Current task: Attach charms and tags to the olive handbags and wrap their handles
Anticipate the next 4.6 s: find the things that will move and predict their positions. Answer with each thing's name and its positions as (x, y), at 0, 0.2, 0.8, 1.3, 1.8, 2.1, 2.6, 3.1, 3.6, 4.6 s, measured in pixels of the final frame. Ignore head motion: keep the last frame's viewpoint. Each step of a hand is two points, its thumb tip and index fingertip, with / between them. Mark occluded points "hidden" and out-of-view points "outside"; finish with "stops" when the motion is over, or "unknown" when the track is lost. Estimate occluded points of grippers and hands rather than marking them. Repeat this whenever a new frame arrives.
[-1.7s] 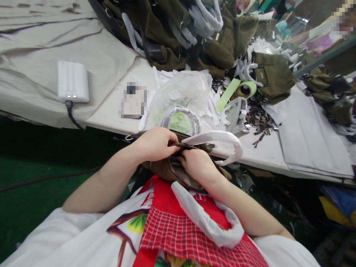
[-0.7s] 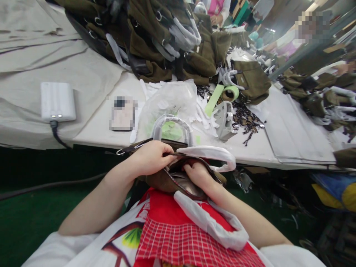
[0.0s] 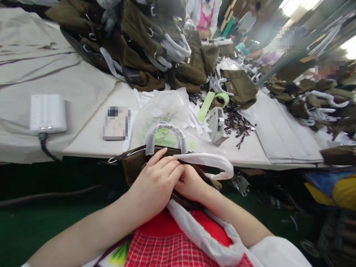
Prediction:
olive handbag with white-wrapped handles: (166, 177) (172, 177) (175, 176) (176, 169) (175, 172) (175, 173) (180, 174) (179, 174) (173, 173) (167, 168)
thin clear plastic tag loop: hidden hidden hidden hidden hidden (225, 144) (256, 140) (190, 156) (175, 166) (167, 160)
left hand: (174, 172)/(182, 166) (175, 177)/(183, 169) (177, 173)/(182, 170) (184, 155)/(179, 160) (184, 159)/(177, 160) (184, 160)/(177, 161) (182, 164)/(179, 164) (174, 161)/(173, 162) (166, 159)/(170, 163) (163, 161)/(162, 165)
right hand: (171, 177)/(170, 184) (184, 172)/(183, 183) (190, 160)/(184, 161) (228, 145)/(224, 142) (232, 150)/(229, 151) (229, 147)/(225, 147) (257, 140)/(254, 141) (196, 156)/(192, 159) (182, 166)/(182, 170) (177, 164)/(172, 156)

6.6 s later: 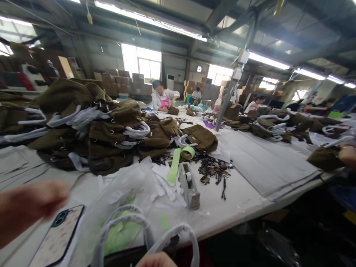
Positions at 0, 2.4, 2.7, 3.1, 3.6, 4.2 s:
black shoulder strap with metal clasps: hidden (160, 154) (132, 196) (140, 219) (146, 219) (137, 232)

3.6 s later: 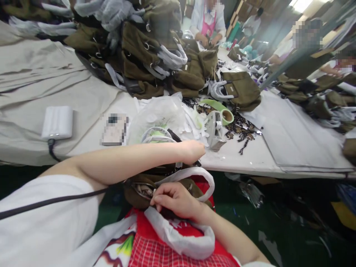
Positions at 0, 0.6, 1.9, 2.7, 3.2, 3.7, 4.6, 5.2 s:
olive handbag with white-wrapped handles: (161, 194) (165, 187) (156, 183) (157, 182) (157, 182) (158, 183) (156, 182) (156, 180)
black shoulder strap with metal clasps: (178, 141) (178, 145) (162, 156) (174, 147) (176, 146) stops
thin clear plastic tag loop: (162, 180) (168, 172) (161, 167) (164, 172) (168, 169) (168, 169) (170, 168) (172, 164)
left hand: (193, 160)/(197, 161) (167, 146)/(172, 142) (158, 168)/(163, 158) (161, 154)/(164, 154) (164, 167)/(168, 170) (163, 167)/(165, 172) (165, 170)/(166, 173) (168, 163)/(168, 171)
right hand: (154, 198)/(152, 207) (170, 176)/(168, 182) (158, 165)/(160, 172) (166, 173)/(169, 170) (170, 172)/(168, 172) (171, 172)/(167, 172) (171, 170)/(170, 180) (173, 165)/(172, 178)

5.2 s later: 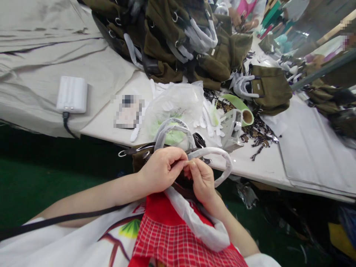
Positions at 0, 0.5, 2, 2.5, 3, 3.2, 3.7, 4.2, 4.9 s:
olive handbag with white-wrapped handles: (171, 177) (182, 176) (166, 183) (157, 176) (160, 171) (159, 164) (159, 161) (169, 167) (169, 171)
snowflake charm with braided cord: hidden hidden hidden hidden hidden hidden (259, 143) (246, 181) (217, 175)
left hand: (187, 162)/(185, 169) (176, 159)/(181, 149) (144, 158)/(143, 160) unknown
right hand: (191, 164)/(187, 176) (217, 138)/(213, 135) (188, 199)/(181, 193) (200, 185)/(199, 177) (200, 167)/(200, 159) (210, 173)/(210, 160) (245, 141)/(242, 140) (254, 169)/(248, 170) (222, 172)/(217, 170)

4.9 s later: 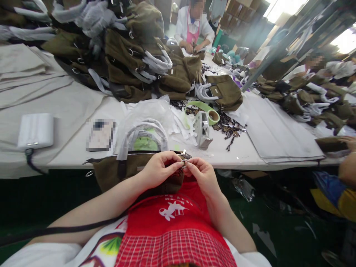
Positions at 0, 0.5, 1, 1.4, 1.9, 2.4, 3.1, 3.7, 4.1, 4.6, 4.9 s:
olive handbag with white-wrapped handles: (139, 174) (139, 174) (141, 181) (136, 177) (141, 180) (140, 180) (137, 176) (133, 176) (133, 173) (134, 168) (134, 168)
snowflake charm with braided cord: (184, 168) (173, 178) (161, 179) (154, 174) (160, 175) (156, 174) (162, 171) (160, 170) (163, 167) (166, 164) (166, 164)
left hand: (184, 165)/(182, 168) (175, 168)/(176, 172) (166, 158)/(173, 158) (159, 152)/(153, 157) (161, 163)/(153, 167) (155, 166)/(150, 172) (156, 168)/(156, 163) (158, 165)/(159, 163) (170, 168)/(175, 159) (201, 166)/(206, 159) (201, 166)/(203, 155)
right hand: (188, 164)/(186, 164) (179, 170)/(178, 175) (169, 173)/(172, 179) (165, 162)/(165, 170) (164, 162)/(164, 171) (163, 160)/(161, 169) (169, 162)/(167, 167) (205, 155)/(206, 151) (206, 159)/(207, 154) (212, 159)/(211, 159) (213, 160)/(212, 159)

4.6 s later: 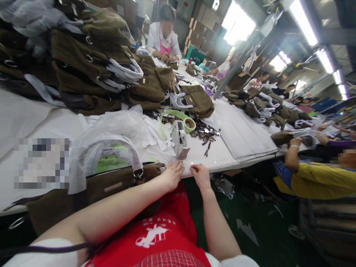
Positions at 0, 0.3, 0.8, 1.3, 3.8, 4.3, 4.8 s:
snowflake charm with braided cord: (139, 180) (139, 180) (139, 180) (139, 180) (139, 180) (139, 180) (137, 194)
thin clear plastic tag loop: (189, 165) (189, 166) (210, 168) (192, 193) hidden hidden hidden
left hand: (181, 178)/(185, 169) (181, 177)/(182, 165) (178, 179)/(178, 165) (184, 201)/(186, 199) unknown
right hand: (192, 168)/(191, 168) (193, 169)/(192, 168) (214, 166)/(212, 168) (201, 194)/(198, 196) unknown

